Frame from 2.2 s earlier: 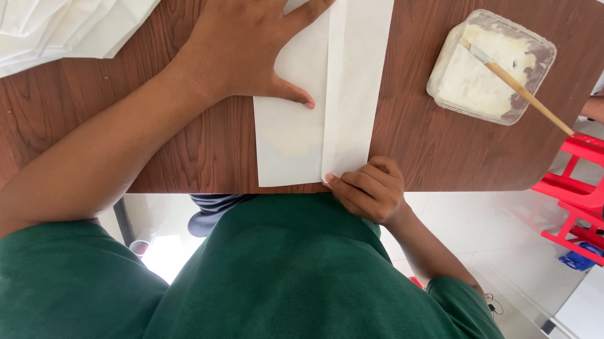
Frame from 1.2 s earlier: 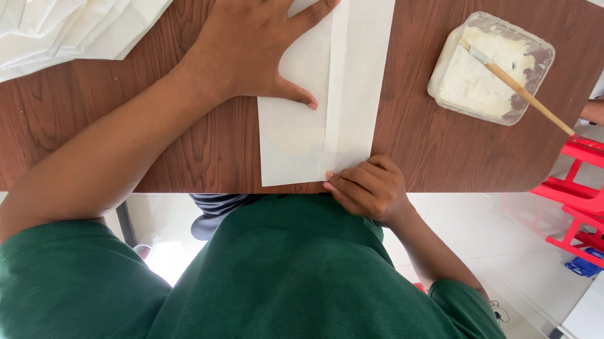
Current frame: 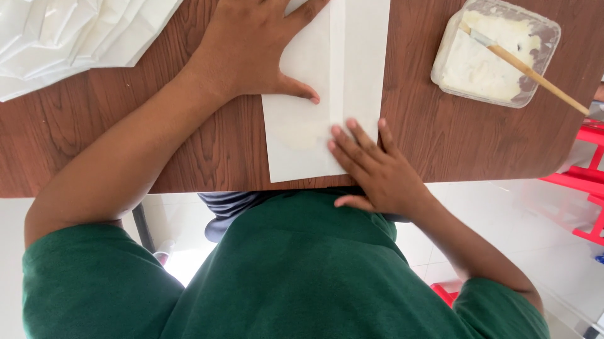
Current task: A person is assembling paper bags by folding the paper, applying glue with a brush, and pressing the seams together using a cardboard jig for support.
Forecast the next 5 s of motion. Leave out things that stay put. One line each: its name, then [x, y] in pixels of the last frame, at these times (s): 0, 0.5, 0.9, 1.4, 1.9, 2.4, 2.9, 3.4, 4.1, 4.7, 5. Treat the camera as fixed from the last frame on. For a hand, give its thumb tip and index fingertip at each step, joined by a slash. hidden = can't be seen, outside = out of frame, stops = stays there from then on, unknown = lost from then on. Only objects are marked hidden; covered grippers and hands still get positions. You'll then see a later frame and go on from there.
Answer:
white paper bag: [323, 87] [329, 98] [326, 87] [325, 82] [325, 91] [325, 104] [321, 90] [319, 75] stops
right hand: [333, 206]/[328, 143] [378, 177]/[369, 154] [369, 133]/[370, 122] [371, 131]/[367, 119] [371, 134]/[366, 124] [371, 127]/[370, 127] [348, 117]/[351, 114] [334, 90]/[337, 99] [337, 86]/[344, 100] [347, 79]/[340, 94] [347, 77]/[340, 94]

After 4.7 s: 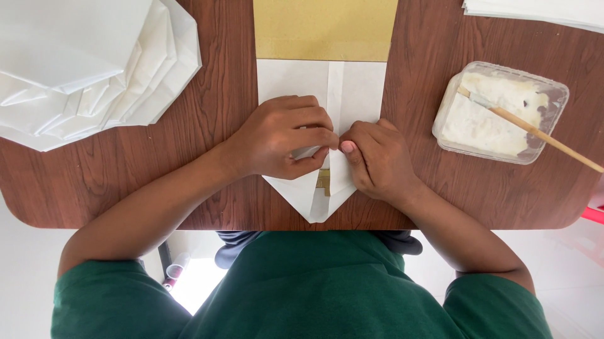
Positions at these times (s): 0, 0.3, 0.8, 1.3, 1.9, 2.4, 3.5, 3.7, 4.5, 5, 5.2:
left hand: [329, 141]/[330, 148] [330, 141]/[337, 145] [330, 141]/[332, 133] [325, 134]/[325, 135] [321, 126]/[321, 128] [314, 140]/[301, 136] [302, 163]/[317, 119] [297, 162]/[300, 132] [295, 170]/[301, 142] [299, 167]/[300, 140] [305, 156]/[292, 141]
right hand: [346, 141]/[342, 150] [346, 139]/[342, 150] [339, 143]/[340, 152] [337, 139]/[335, 143] [335, 135]/[335, 136] [335, 131]/[340, 132] [356, 156]/[354, 145] [349, 162]/[354, 144] [308, 226]/[286, 199] [335, 238]/[324, 231] [351, 170]/[346, 148]

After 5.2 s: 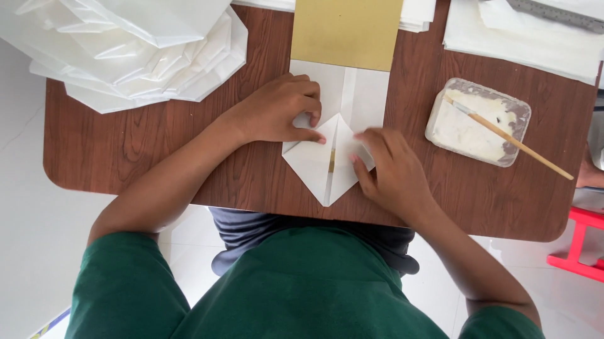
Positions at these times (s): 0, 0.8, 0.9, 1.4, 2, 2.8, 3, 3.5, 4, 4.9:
white paper bag: [335, 129] [335, 122] [335, 121] [333, 121] [333, 118] stops
left hand: [319, 140]/[310, 126] [313, 137]/[303, 134] [313, 137]/[301, 133] [327, 128]/[320, 125] [331, 123]/[322, 118] [336, 122]/[321, 114] [314, 132]/[308, 127] [306, 136]/[301, 132] [305, 136]/[302, 132] [313, 140]/[301, 134]
right hand: [357, 156]/[354, 134] [356, 135]/[362, 134] [355, 136]/[362, 134] [346, 135]/[356, 134] [352, 129]/[346, 122] [348, 134]/[359, 134] [348, 137]/[359, 135] [352, 133]/[358, 135] [347, 136]/[352, 135] [359, 141]/[345, 143]

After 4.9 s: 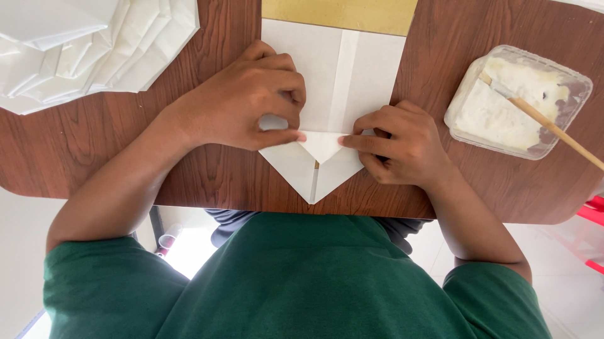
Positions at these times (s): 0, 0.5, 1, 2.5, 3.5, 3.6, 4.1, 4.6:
left hand: [302, 142]/[288, 133] [301, 142]/[291, 133] [300, 152]/[290, 141] [297, 144]/[278, 141] [309, 125]/[321, 102] [310, 126]/[319, 100] [312, 126]/[299, 113] [346, 136]/[338, 132]
right hand: [363, 137]/[344, 142] [352, 141]/[347, 139] [328, 148]/[345, 145] [350, 139]/[361, 143] [348, 134]/[330, 124] [343, 142]/[330, 136] [349, 136]/[356, 133] outside

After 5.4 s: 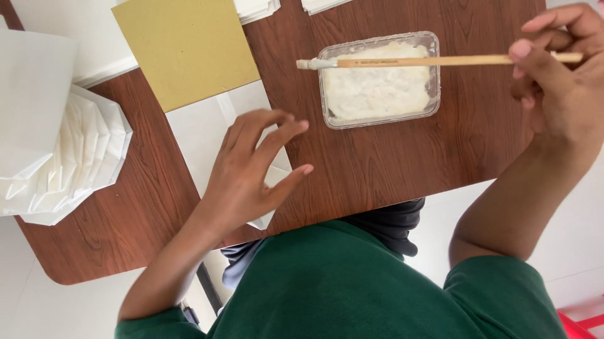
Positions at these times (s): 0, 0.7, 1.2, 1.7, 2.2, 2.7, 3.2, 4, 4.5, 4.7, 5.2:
wooden-handled glue brush: [439, 61] [485, 68] [485, 76] [483, 100] [488, 90] [492, 76] [494, 85] [514, 30] [466, 15] [437, 6] [324, 142]
left hand: [312, 163]/[303, 122] [364, 134]/[340, 37] [358, 128]/[346, 40] [356, 132]/[342, 37] [356, 132]/[342, 38] [356, 132]/[343, 37] [355, 134]/[342, 38] [359, 135]/[351, 41] [243, 138]/[227, 135] [240, 154]/[227, 150] [245, 138]/[222, 136]
right hand: [520, 34]/[533, 31] outside/[584, 45] [460, 57]/[439, 65] [465, 70]/[446, 83] [470, 72]/[452, 78] [448, 60]/[436, 69] [473, 67]/[454, 70] [599, 24]/[559, 39] unknown

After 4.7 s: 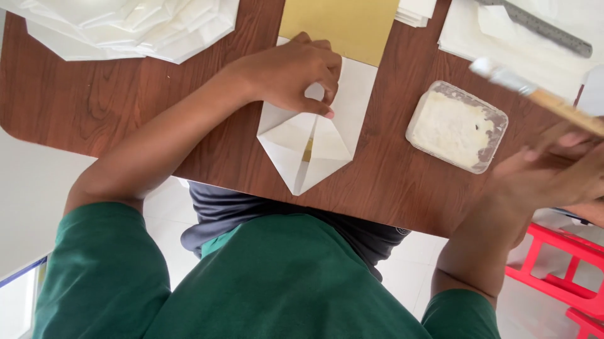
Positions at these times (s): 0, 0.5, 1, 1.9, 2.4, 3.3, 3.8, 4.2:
wooden-handled glue brush: [557, 105] [429, 141] [406, 182] [414, 143] [416, 149] [414, 135] [417, 150] [426, 165]
left hand: [331, 118]/[319, 108] [336, 109]/[316, 94] stops
right hand: [602, 146]/[573, 146] [405, 132]/[401, 132] [371, 160]/[370, 159] [381, 132]/[375, 134] [382, 136]/[379, 134] [378, 123]/[374, 121] [383, 138]/[378, 134] [396, 148]/[387, 148]

